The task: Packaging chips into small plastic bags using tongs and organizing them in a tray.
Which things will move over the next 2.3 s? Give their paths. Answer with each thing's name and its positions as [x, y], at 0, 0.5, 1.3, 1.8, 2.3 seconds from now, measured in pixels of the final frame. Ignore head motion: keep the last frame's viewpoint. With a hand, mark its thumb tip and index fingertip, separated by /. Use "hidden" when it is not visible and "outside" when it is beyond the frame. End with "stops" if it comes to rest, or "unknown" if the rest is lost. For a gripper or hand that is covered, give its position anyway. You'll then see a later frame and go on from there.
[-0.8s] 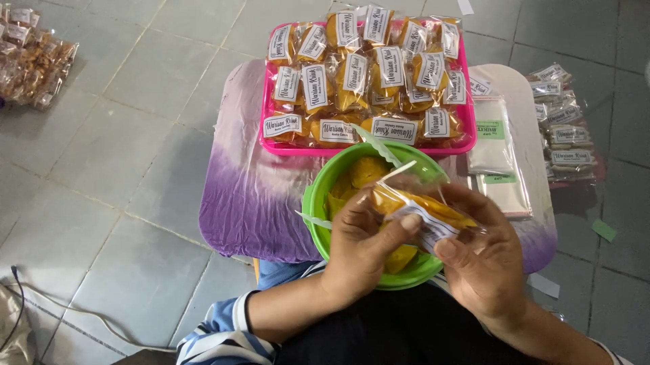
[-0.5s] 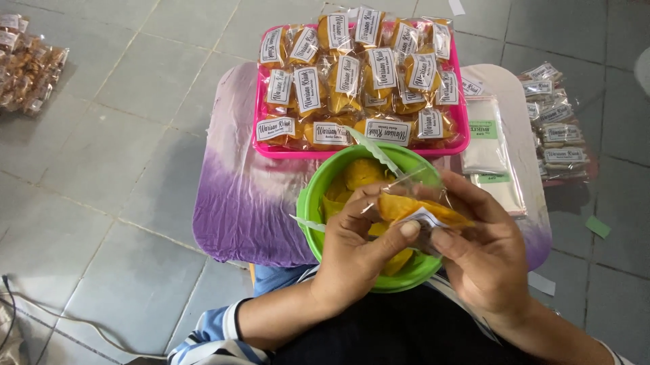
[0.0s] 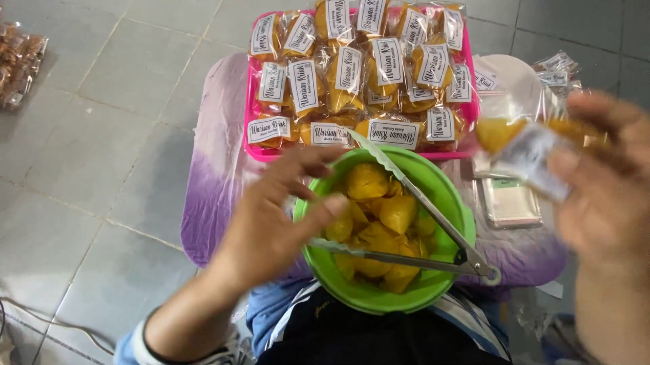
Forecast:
labeled clear bag of chips: [536, 150] [410, 72] [268, 44] [269, 69] [263, 69]
left hand: [344, 203]/[344, 150] [251, 84]/[241, 57] [228, 73]/[223, 51] [259, 85]/[234, 60] [263, 85]/[241, 51]
right hand: [552, 161]/[570, 102] [415, 78]/[399, 37] [273, 46]/[239, 28] [273, 80]/[244, 44] [280, 63]/[254, 7]

